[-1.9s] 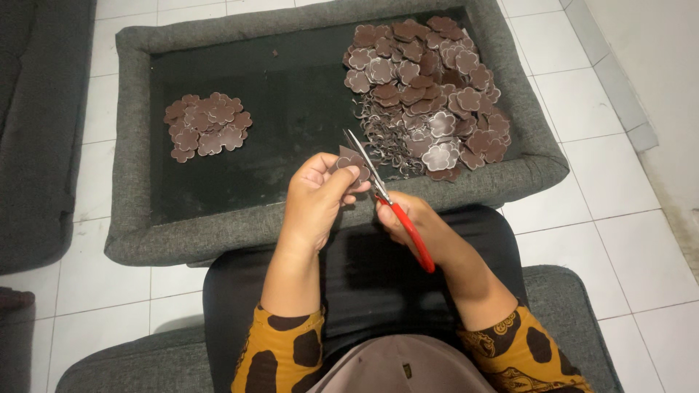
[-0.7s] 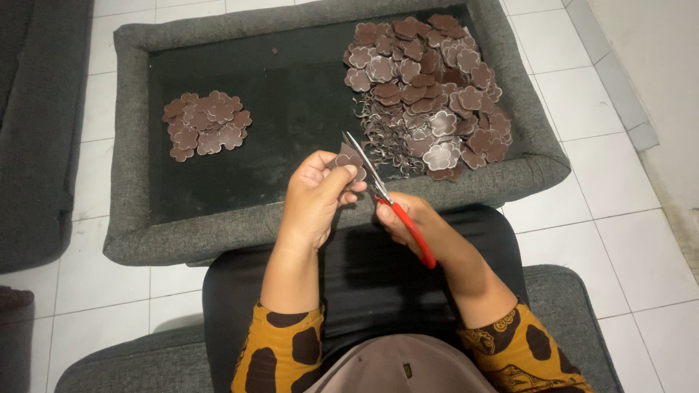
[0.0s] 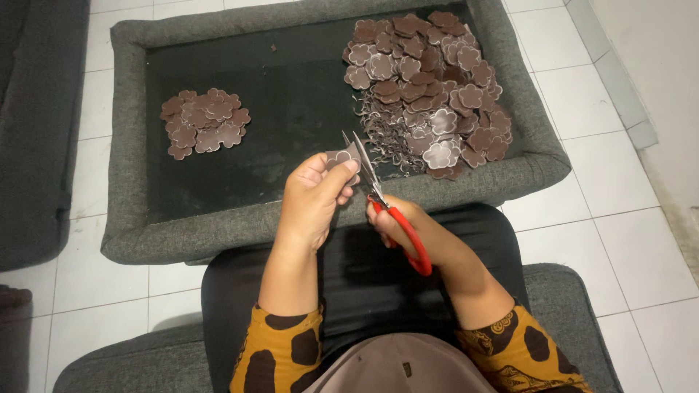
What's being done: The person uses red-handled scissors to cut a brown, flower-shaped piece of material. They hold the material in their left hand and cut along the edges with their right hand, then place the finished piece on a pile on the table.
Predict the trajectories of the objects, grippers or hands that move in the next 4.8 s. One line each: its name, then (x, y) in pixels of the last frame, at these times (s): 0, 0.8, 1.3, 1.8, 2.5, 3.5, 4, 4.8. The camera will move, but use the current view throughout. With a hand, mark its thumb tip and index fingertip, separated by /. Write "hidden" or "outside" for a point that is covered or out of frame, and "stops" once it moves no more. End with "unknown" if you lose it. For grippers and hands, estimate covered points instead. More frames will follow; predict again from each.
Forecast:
brown flower-shaped piece: (343, 163) (343, 168) (341, 164) (345, 166) (344, 166) (346, 171) (345, 171) (364, 171)
left hand: (352, 163)/(353, 162) (355, 168)/(354, 165) (350, 168)/(347, 162) (351, 173)/(346, 169) (345, 172)/(338, 152) (346, 176)/(321, 151) (345, 177)/(322, 152) (363, 177)/(349, 162)
right hand: (376, 216)/(376, 227) (379, 217)/(382, 229) (377, 216)/(381, 228) (378, 224)/(386, 228) (380, 220)/(389, 226) (380, 225)/(392, 232) (377, 230)/(391, 233) (391, 228)/(380, 221)

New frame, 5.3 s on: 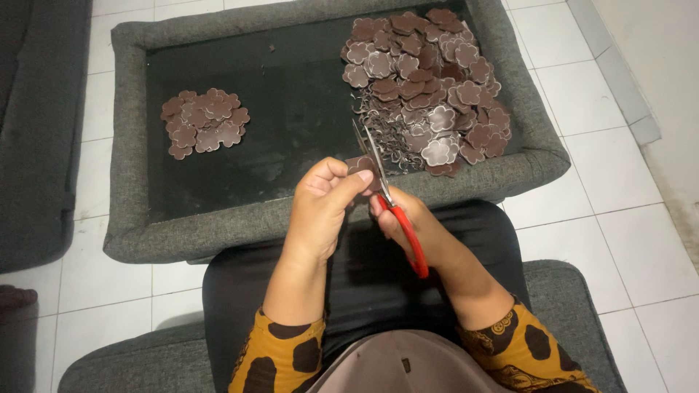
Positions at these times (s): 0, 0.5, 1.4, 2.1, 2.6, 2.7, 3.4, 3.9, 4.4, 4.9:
brown flower-shaped piece: (362, 174) (357, 176) (351, 174) (344, 171) (350, 172) (350, 172) (351, 172) (344, 172) stops
left hand: (365, 175)/(354, 178) (357, 176)/(348, 178) (348, 174)/(343, 176) (340, 168)/(337, 169) (350, 171)/(347, 169) (350, 171)/(348, 170) (350, 169)/(347, 169) (345, 169)/(343, 167) (348, 169)/(344, 162) (354, 171)/(347, 162)
right hand: (380, 218)/(377, 216) (377, 218)/(385, 220) stops

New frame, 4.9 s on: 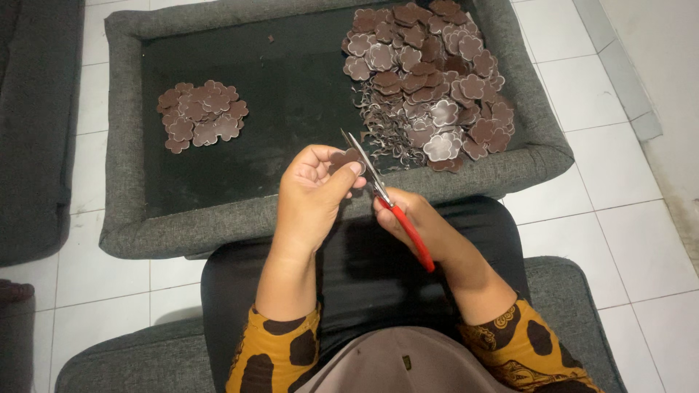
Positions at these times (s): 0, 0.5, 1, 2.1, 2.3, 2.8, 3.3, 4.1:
left hand: (355, 166)/(347, 157) (351, 167)/(339, 152) (351, 173)/(330, 154) (348, 177)/(327, 161) (349, 176)/(327, 160) (348, 174)/(326, 160) (357, 175)/(345, 162) (359, 174)/(357, 171)
right hand: (377, 213)/(388, 221) (379, 217)/(391, 224) (377, 221)/(390, 226) (374, 228)/(388, 228) (376, 226)/(389, 228) (374, 223)/(386, 226) (378, 229)/(380, 225) (383, 235)/(384, 226)

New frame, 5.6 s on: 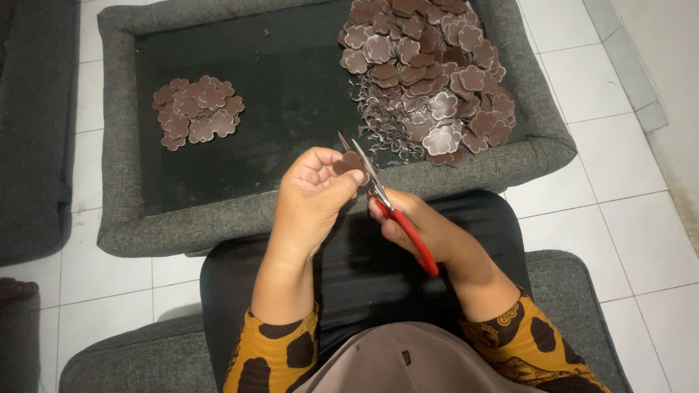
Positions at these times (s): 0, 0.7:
brown flower-shaped piece: (351, 167) (367, 176)
left hand: (356, 174)/(349, 165) (364, 175)/(366, 175)
right hand: (378, 231)/(385, 221) (396, 221)/(380, 225)

